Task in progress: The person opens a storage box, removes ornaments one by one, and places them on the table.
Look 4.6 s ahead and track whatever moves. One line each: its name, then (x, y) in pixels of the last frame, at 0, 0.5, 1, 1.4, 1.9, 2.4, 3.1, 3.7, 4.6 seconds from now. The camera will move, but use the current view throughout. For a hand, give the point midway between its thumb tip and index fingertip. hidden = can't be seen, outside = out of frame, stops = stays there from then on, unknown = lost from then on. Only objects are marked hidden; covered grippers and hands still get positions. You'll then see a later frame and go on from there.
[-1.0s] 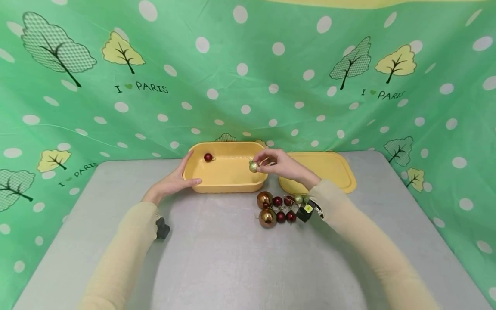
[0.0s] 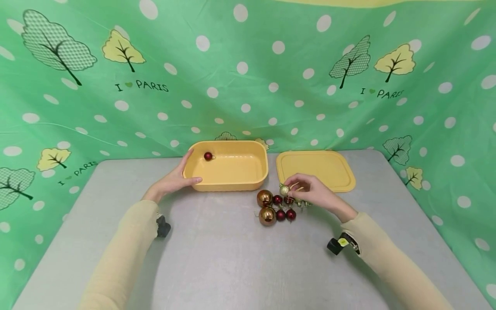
small gold ball ornament: (284, 189) (298, 202) (301, 211) (301, 212) (300, 212) (298, 212) (299, 213) (299, 213) hidden
right hand: (284, 191) (299, 203) (302, 214) (300, 215) (300, 215) (300, 215) (300, 197) (266, 177) (233, 167)

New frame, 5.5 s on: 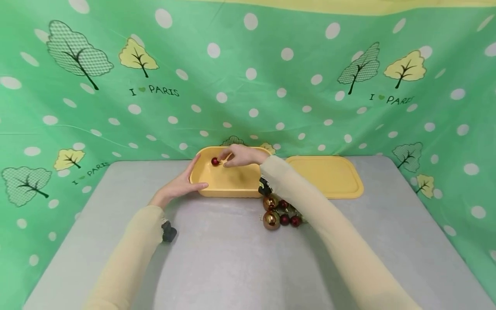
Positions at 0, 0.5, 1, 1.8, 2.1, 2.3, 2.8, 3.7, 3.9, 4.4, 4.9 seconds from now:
small dark red ball ornament: (215, 161) (215, 161) (216, 161) (223, 170) (224, 171) (225, 171) (228, 167) (251, 163) (261, 167) (289, 177) (308, 195)
right hand: (218, 164) (213, 162) (212, 162) (220, 170) (221, 172) (222, 173) (225, 169) (249, 166) (259, 170) (286, 179) (307, 198)

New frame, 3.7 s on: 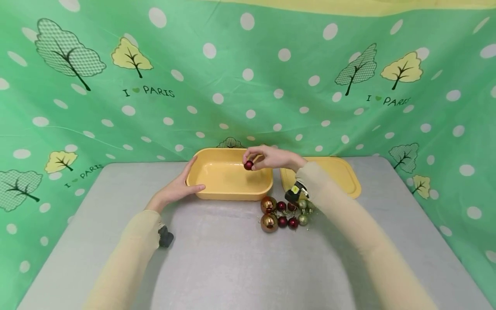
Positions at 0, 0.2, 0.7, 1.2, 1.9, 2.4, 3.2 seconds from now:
small dark red ball ornament: (248, 164) (258, 169) (286, 178) (306, 196) (316, 217) stops
right hand: (246, 167) (256, 171) (283, 181) (304, 200) (314, 220) stops

